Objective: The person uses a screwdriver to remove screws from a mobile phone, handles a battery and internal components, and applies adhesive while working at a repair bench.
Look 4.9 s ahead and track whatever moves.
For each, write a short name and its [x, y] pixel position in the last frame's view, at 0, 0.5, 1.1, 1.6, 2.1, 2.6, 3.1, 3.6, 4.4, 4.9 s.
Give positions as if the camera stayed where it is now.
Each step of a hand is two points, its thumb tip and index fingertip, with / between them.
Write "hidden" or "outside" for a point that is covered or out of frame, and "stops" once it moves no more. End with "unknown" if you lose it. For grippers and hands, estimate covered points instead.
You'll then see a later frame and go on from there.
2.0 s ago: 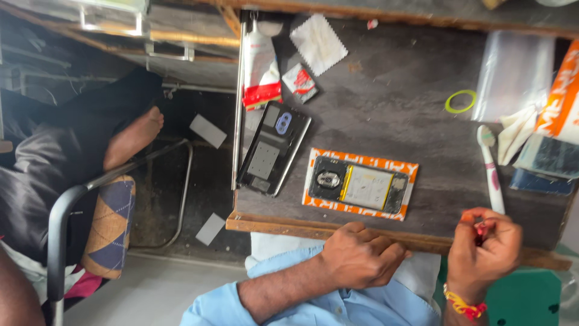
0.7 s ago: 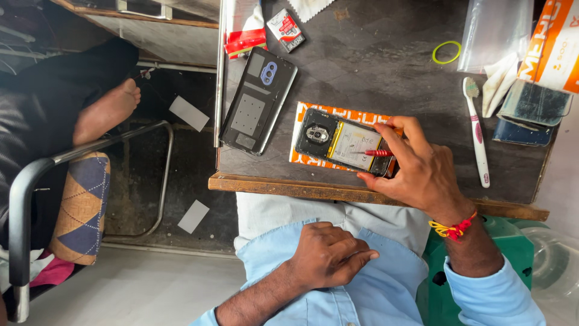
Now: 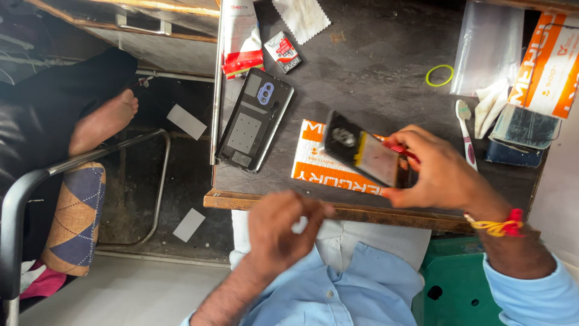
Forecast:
opened phone with exposed battery: [364, 151] [481, 160] [564, 172] outside outside [456, 173] [361, 165] [355, 168] [356, 170] [362, 177]
red precision screwdriver: [398, 149] [495, 171] hidden hidden hidden [475, 174] [390, 163] [389, 162] [396, 163] [403, 177]
orange and white Mercury packet: [338, 165] [348, 150] [348, 100] [331, 93] [350, 130] [355, 182] stops
black phone back cover: [255, 120] [255, 120] [255, 120] [255, 120] [255, 120] [255, 120] [264, 118] [251, 132] [272, 135] [283, 138]
left hand: [333, 212]/[323, 210] [321, 170]/[337, 113] [295, 111]/[276, 108] [292, 108]/[278, 88] [311, 138]/[296, 129] [306, 154]/[285, 104] [283, 165]/[236, 104] [251, 150]/[213, 99] [270, 148]/[255, 118] [286, 159]/[257, 121]
right hand: [387, 196]/[392, 144] [468, 216]/[462, 168] [530, 235]/[511, 186] [537, 240]/[525, 189] [575, 259]/[572, 195] [434, 219]/[463, 160] [378, 197]/[398, 143] [376, 200]/[393, 143] [381, 202]/[398, 149] [389, 213]/[406, 161]

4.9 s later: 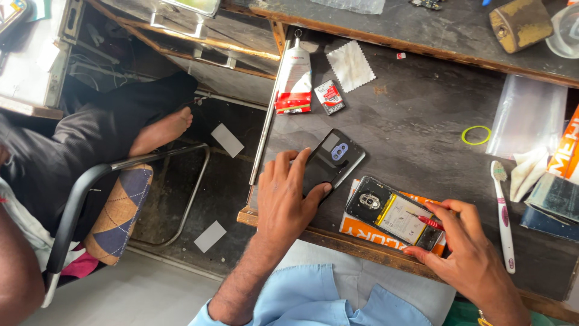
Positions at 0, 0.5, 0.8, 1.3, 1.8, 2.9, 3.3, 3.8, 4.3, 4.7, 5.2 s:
red precision screwdriver: [429, 222] [449, 277] [441, 289] [444, 288] [484, 201] [470, 201] [470, 203] [356, 112] [479, 25] [467, 65] [441, 100]
black phone back cover: [327, 168] [328, 180] stops
white and red glue tube: [294, 79] [294, 79] [294, 79] [294, 79] [303, 92] [298, 66] [318, 67] [301, 63] stops
white cloth with zigzag edges: [350, 65] [350, 65] [350, 65] [350, 65] [350, 65] [350, 65] [350, 65] [346, 77] [417, 31] [436, 51] [446, 68]
small red and white blade box: [329, 97] [329, 97] [329, 97] [329, 97] [329, 97] [329, 97] [329, 97] [331, 110] [330, 101] [331, 100] [350, 81]
dark wooden pull-out work tray: [412, 163] [412, 163] [422, 153] [421, 153] [428, 150] stops
left hand: [325, 187]/[306, 149] [305, 199]/[280, 224] [300, 206]/[280, 233] [297, 204]/[279, 229] [298, 128]/[297, 110] [279, 89]/[278, 75] [311, 104]/[312, 91] [333, 133]/[329, 115] [322, 133]/[330, 110] [320, 132]/[330, 110] [338, 113]/[347, 95]
right hand: [412, 254]/[433, 207] [417, 273]/[458, 278] [415, 287]/[451, 282] [420, 285]/[450, 273] [457, 185]/[473, 180] [446, 185]/[462, 183] [446, 190]/[458, 186] [356, 113]/[355, 103] [437, 26]/[436, 27] [454, 49]/[458, 45] [448, 83]/[454, 70]

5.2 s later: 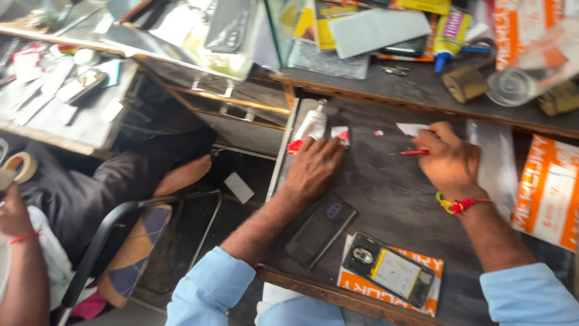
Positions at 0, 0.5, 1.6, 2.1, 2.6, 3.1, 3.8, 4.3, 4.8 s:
red precision screwdriver: [413, 153] [454, 166] [442, 176] [474, 208] [511, 244] [522, 240] [542, 253] [400, 199] [407, 173]
small red and white blade box: [340, 137] [335, 123] stops
orange and white Mercury packet: [549, 190] [549, 190] hidden hidden [544, 147] [556, 143] [503, 145] stops
crumpled off-white wipe: hidden hidden hidden hidden [476, 220] [488, 209] stops
left hand: [332, 161]/[338, 148] [347, 169]/[348, 157] [329, 178]/[332, 175] [333, 174]/[333, 172] [325, 149]/[325, 142] [330, 151]/[329, 146] [330, 147]/[330, 142] [329, 149]/[327, 144] [334, 154]/[330, 152]
right hand: [416, 140]/[419, 131] [440, 167]/[476, 163] [426, 166]/[432, 153] [383, 138]/[384, 117] [496, 240]/[506, 212] [496, 241]/[524, 205] [510, 242]/[543, 229] [407, 214]/[408, 192] [408, 189]/[413, 175]

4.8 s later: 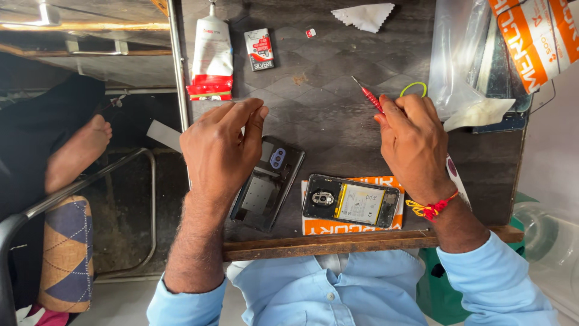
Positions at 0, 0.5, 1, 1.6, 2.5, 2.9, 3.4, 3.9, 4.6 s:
opened phone with exposed battery: [351, 201] [352, 199] [349, 198] [339, 164] [329, 156] [328, 161] [334, 157] [329, 167] [327, 169]
red precision screwdriver: [372, 98] [342, 120] stops
orange and white Mercury packet: [353, 210] [353, 210] [342, 212] [328, 176] [318, 174] stops
left hand: [264, 107]/[258, 105] [264, 106]/[256, 102] [266, 107]/[258, 103] [269, 110]/[261, 106] [292, 160]/[287, 128] [291, 157]/[294, 128] [309, 139]/[308, 117] [263, 143]/[261, 129] [220, 150]/[222, 146]
right hand: [377, 116]/[380, 97] [367, 237]/[373, 178] [363, 232]/[371, 178] [341, 206]/[373, 157] [343, 198]/[368, 153] [344, 198]/[364, 160] [363, 192]/[369, 163] [349, 202]/[364, 172] [349, 207]/[362, 175]

